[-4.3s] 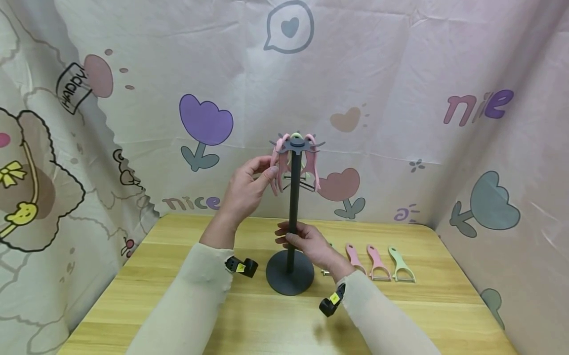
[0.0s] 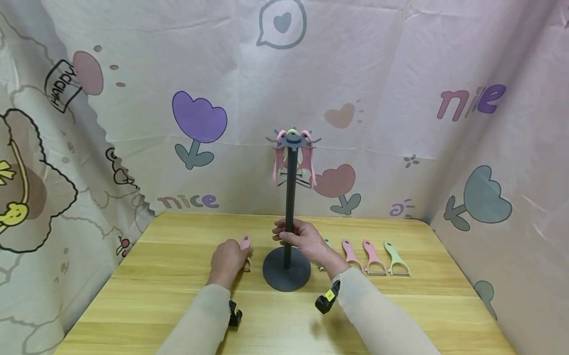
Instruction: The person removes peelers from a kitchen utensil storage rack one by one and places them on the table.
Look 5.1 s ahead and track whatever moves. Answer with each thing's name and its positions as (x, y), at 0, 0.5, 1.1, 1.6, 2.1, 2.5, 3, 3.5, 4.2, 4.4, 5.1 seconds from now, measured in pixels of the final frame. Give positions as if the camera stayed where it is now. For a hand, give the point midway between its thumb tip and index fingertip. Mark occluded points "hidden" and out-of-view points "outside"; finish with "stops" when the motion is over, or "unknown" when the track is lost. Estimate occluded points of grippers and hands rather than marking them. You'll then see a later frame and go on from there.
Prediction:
left hand: (239, 257) (239, 258) (239, 258) (239, 259) (240, 259) (239, 259) (239, 259) (238, 258) (236, 237) (240, 229) (254, 194)

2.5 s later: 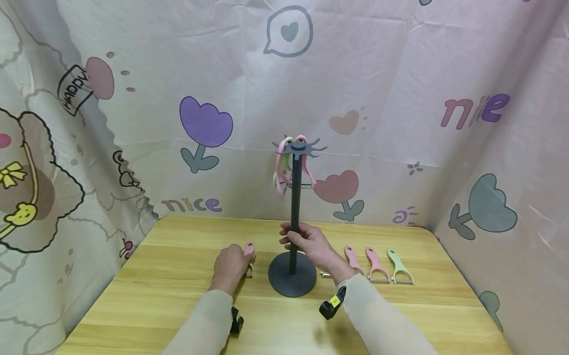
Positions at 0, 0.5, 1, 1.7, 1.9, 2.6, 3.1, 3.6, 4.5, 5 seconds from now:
left hand: (242, 263) (242, 263) (241, 262) (239, 240) (244, 233) (259, 198) (267, 180) (271, 174) stops

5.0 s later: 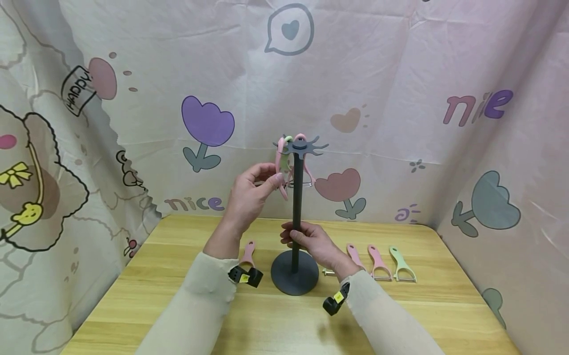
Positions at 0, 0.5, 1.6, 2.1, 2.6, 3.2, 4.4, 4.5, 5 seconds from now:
pink peeler: (278, 169) (275, 165) (243, 190) (230, 215) (220, 228) (215, 238) (219, 253) stops
left hand: (275, 173) (272, 170) (240, 195) (225, 218) (215, 231) (208, 243) (210, 254) (211, 255) (213, 260)

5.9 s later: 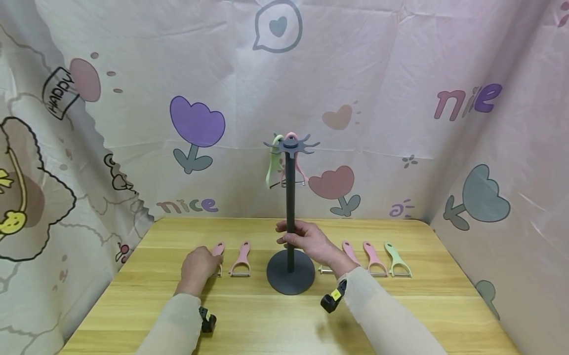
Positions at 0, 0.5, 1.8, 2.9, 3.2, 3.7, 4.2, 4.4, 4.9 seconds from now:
left hand: (208, 265) (208, 265) (208, 266) (207, 265) (207, 265) (208, 245) (228, 216) (236, 207) (250, 190)

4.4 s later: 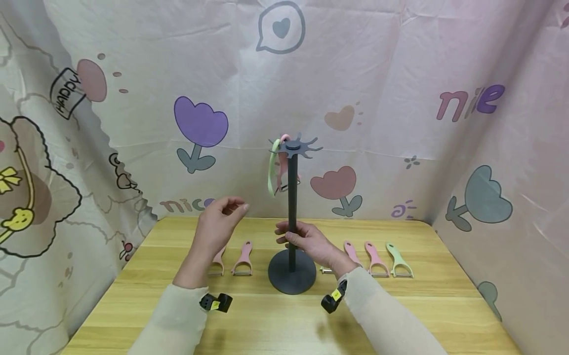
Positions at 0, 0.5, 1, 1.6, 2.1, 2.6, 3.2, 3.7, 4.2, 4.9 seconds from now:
light green peeler: (272, 167) (272, 167) (273, 167) (273, 167) (273, 167) (271, 165) (267, 159) (260, 163) (247, 180) (233, 210)
left hand: (239, 206) (253, 190) (264, 173) (271, 169) (270, 171) (268, 167) (262, 161) (256, 166) (242, 182) (228, 212)

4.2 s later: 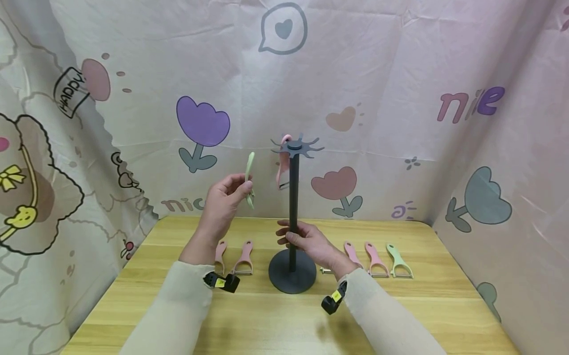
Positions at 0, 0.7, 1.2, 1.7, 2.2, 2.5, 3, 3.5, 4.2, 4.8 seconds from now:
light green peeler: (248, 179) (234, 209) (228, 218) (223, 222) (209, 233) (202, 240) (197, 246) (196, 249) (196, 253) (195, 256)
left hand: (244, 181) (230, 211) (223, 219) (218, 222) (203, 234) (196, 241) (188, 248) (187, 251) (188, 256) (190, 261)

